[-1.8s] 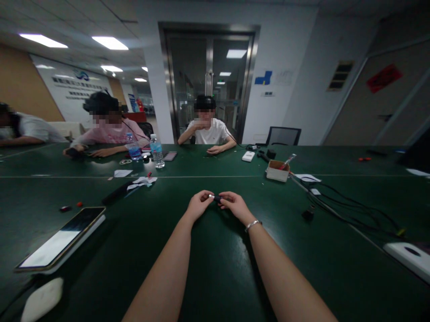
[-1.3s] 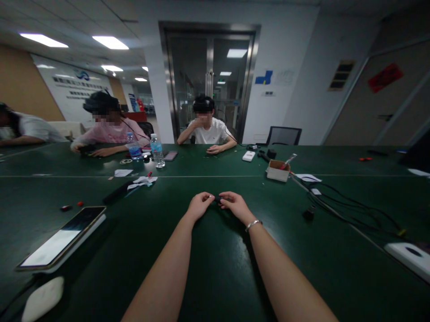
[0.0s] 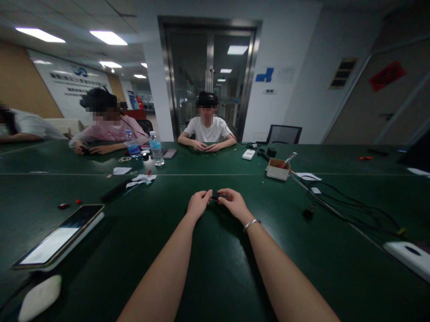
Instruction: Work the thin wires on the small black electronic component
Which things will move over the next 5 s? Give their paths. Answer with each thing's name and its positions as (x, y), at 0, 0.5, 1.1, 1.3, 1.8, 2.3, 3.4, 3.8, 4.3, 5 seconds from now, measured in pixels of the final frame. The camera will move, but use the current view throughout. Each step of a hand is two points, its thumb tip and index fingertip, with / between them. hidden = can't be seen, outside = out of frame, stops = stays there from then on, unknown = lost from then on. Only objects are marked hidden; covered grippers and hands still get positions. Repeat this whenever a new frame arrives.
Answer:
left hand: (211, 189)/(210, 200) (209, 188)/(207, 203) (212, 192)/(213, 197) (210, 192)/(213, 193) (214, 197)/(214, 194) (213, 193)/(213, 199) (212, 191)/(210, 204) (212, 190)/(211, 202) (216, 197)/(216, 195) (217, 199)/(216, 195)

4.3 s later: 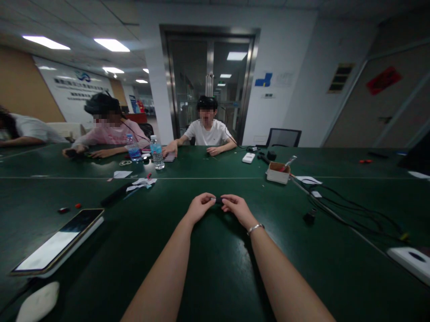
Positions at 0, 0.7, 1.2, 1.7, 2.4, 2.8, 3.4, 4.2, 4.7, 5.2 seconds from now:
right hand: (222, 200)/(221, 197) (221, 198)/(222, 198) (220, 202)/(221, 197) (220, 204)/(220, 197) (222, 198)/(220, 197) (221, 205)/(219, 196) (218, 207)/(217, 198) (217, 206)/(216, 201) (216, 209)/(216, 201) (216, 209)/(214, 202)

